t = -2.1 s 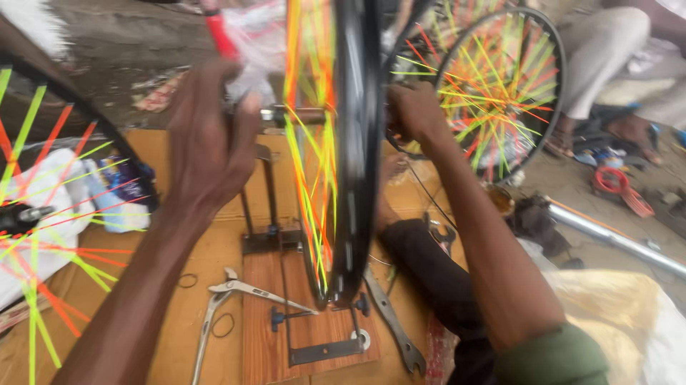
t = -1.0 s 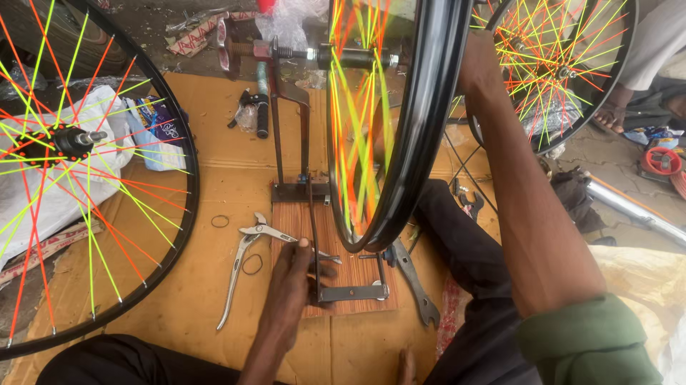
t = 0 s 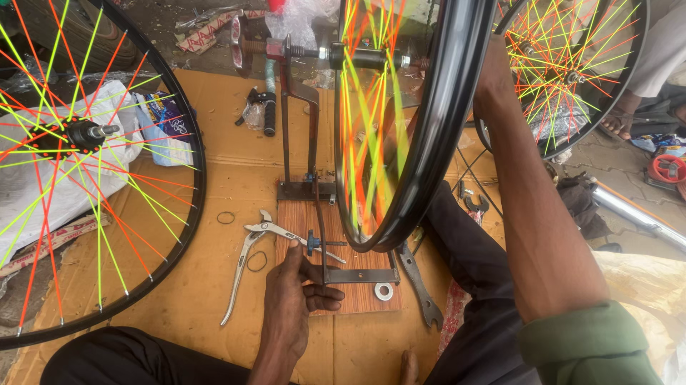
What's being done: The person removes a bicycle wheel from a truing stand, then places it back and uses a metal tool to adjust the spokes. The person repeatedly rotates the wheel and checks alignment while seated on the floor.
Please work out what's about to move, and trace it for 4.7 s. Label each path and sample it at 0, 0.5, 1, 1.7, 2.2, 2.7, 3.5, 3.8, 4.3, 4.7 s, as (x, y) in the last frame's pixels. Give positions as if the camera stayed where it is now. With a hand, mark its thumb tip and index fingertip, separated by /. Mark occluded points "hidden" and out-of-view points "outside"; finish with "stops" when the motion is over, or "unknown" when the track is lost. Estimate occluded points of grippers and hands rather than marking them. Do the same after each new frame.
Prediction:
black bicycle wheel with neon spokes: (405, 107) (406, 104) (407, 104) (407, 103) (410, 105) (406, 104) (412, 100) (407, 99) (407, 102) (387, 120)
metal truing stand gauge arm: (360, 276) (360, 275) (360, 275) (361, 275) (365, 270) (363, 270) (370, 258) stops
left hand: (292, 242)/(320, 266) (283, 243)/(304, 250) (270, 247)/(291, 274) (302, 246)/(345, 246) (327, 247)/(353, 248) (313, 249)/(341, 241) (379, 255)/(366, 240) (371, 250)/(367, 243) (376, 246)/(365, 238) (323, 141)/(311, 122)
right hand: (453, 45)/(451, 57) (457, 41)/(450, 51) (456, 47)/(454, 59) (450, 52)/(447, 63) (450, 48)/(449, 51) (454, 40)/(449, 58) (406, 76)/(409, 42) (417, 77)/(404, 50) (418, 72)/(422, 36) (414, 81)/(429, 63)

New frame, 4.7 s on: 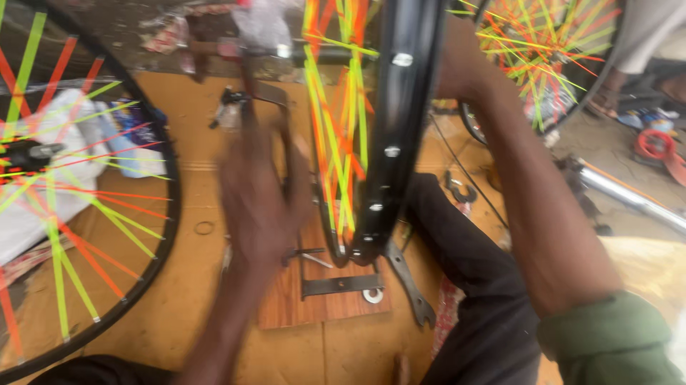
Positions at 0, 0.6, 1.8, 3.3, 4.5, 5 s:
black bicycle wheel with neon spokes: (370, 115) (369, 88) (372, 84) (374, 83) (366, 96) (362, 96)
left hand: (297, 146)/(282, 125) (273, 46)/(268, 31) (320, 3)/outside (375, 224)/(345, 230) (317, 236)/(315, 198) (361, 211)/(316, 99)
right hand: (396, 72)/(411, 52) (395, 74)/(407, 53) (400, 72)/(412, 58) (374, 69)/(409, 58) (399, 58)/(414, 53) (390, 60)/(411, 53)

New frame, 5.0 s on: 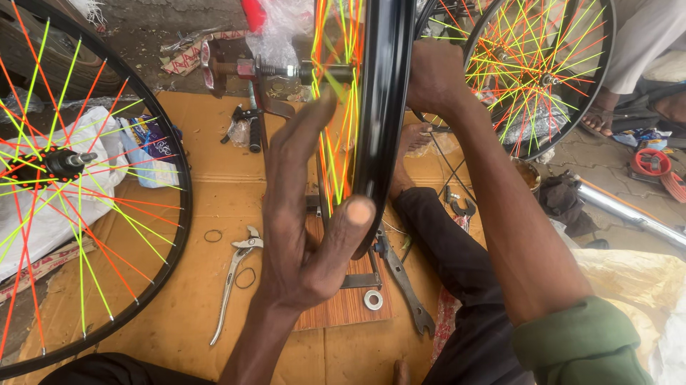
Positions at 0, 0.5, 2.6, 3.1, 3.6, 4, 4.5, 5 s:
black bicycle wheel with neon spokes: (362, 109) (368, 111) (361, 160) (363, 153) (364, 149) (363, 149) (359, 145) (352, 142)
left hand: (362, 203)/(324, 112) (370, 206)/(333, 110) (328, 240)/(324, 208) (352, 246)/(334, 220) (354, 254)/(343, 255) (338, 247)/(341, 229) (351, 256)/(350, 237) (339, 262)/(343, 249)

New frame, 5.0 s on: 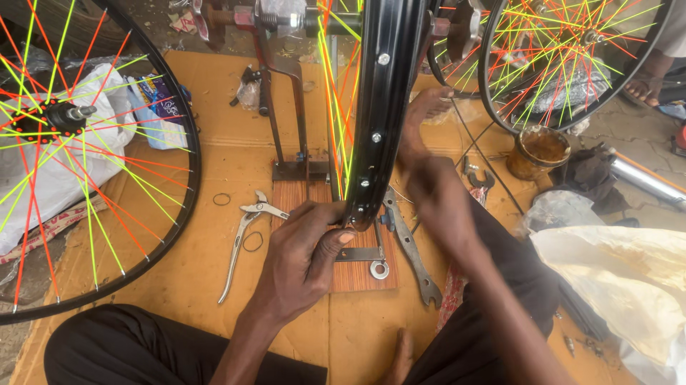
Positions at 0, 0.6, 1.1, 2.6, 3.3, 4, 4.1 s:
black bicycle wheel with neon spokes: (367, 96) (361, 89) (363, 99) (369, 52) (382, 65) (386, 59) (387, 62)
round metal spoke wrench: (378, 268) (379, 275) (425, 203) hidden hidden hidden hidden
left hand: (349, 226)/(354, 213) (347, 227)/(354, 211) (351, 228)/(352, 212) (375, 114)/(353, 97) (380, 78)/(306, 10) (356, 6)/(413, 14) (340, 4)/(409, 15)
right hand: (412, 184)/(417, 173) (381, 282)/(377, 263) (410, 219)/(436, 174) (385, 106)/(397, 65) (371, 34)/(367, 7) (367, 76)/(385, 4) (353, 72)/(397, 9)

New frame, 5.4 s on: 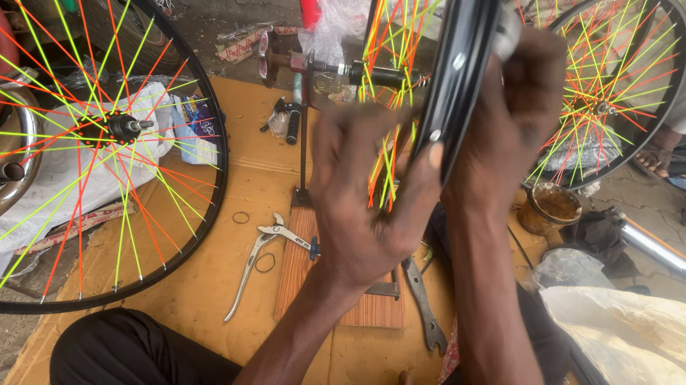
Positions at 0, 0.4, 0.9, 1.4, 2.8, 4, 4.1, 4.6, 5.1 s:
black bicycle wheel with neon spokes: (427, 112) (437, 105) (434, 117) (435, 124) (426, 112) (442, 109) (437, 108) (442, 111) (436, 106)
round metal spoke wrench: (505, 34) (461, 65) (415, 98) (414, 119) (468, 153) (428, 88) (421, 85) (432, 87) (429, 47)
left hand: (424, 158)/(404, 119) (443, 118)/(423, 49) (411, 122)/(411, 79) (382, 89)/(433, 99) (408, 218)/(385, 188) (409, 48)/(456, 79) (379, 48)/(438, 75) (425, 47)/(453, 55) (420, 192)/(416, 155)
right hand: (461, 63)/(487, 52) (453, 96)/(443, 74) (405, 116)/(441, 102) (389, 140)/(468, 106) (448, 166)/(474, 132) (420, 90)/(459, 62) (391, 93)/(469, 76) (427, 107)/(440, 43) (429, 77)/(470, 63)

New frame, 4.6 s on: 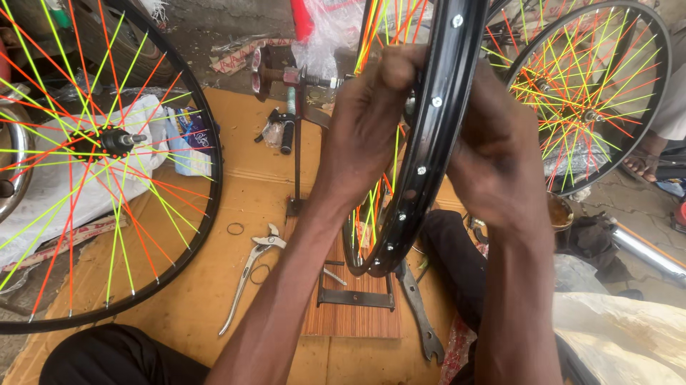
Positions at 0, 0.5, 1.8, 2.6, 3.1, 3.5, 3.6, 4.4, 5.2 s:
black bicycle wheel with neon spokes: (422, 126) (415, 122) (424, 126) (425, 128) (426, 124) (417, 119) (416, 120) (438, 85) (428, 117)
round metal spoke wrench: (412, 104) (407, 65) (411, 110) (414, 104) (417, 100) (414, 79) (410, 78) hidden (415, 92)
left hand: (403, 65)/(433, 71) (403, 206)/(398, 170) (388, 71)/(437, 106) (404, 74)/(438, 110) (398, 77)/(438, 99) (361, 169)/(365, 145) (402, 218)/(387, 176) (440, 109)/(422, 42) (376, 59)/(432, 81)
right hand: (407, 123)/(417, 62) (408, 94)/(447, 80) (409, 117)/(447, 80) (410, 147)/(437, 84) (418, 129)/(438, 64) (424, 106)/(425, 55) (403, 102)/(419, 53) (438, 82)/(455, 42) (386, 107)/(459, 81)

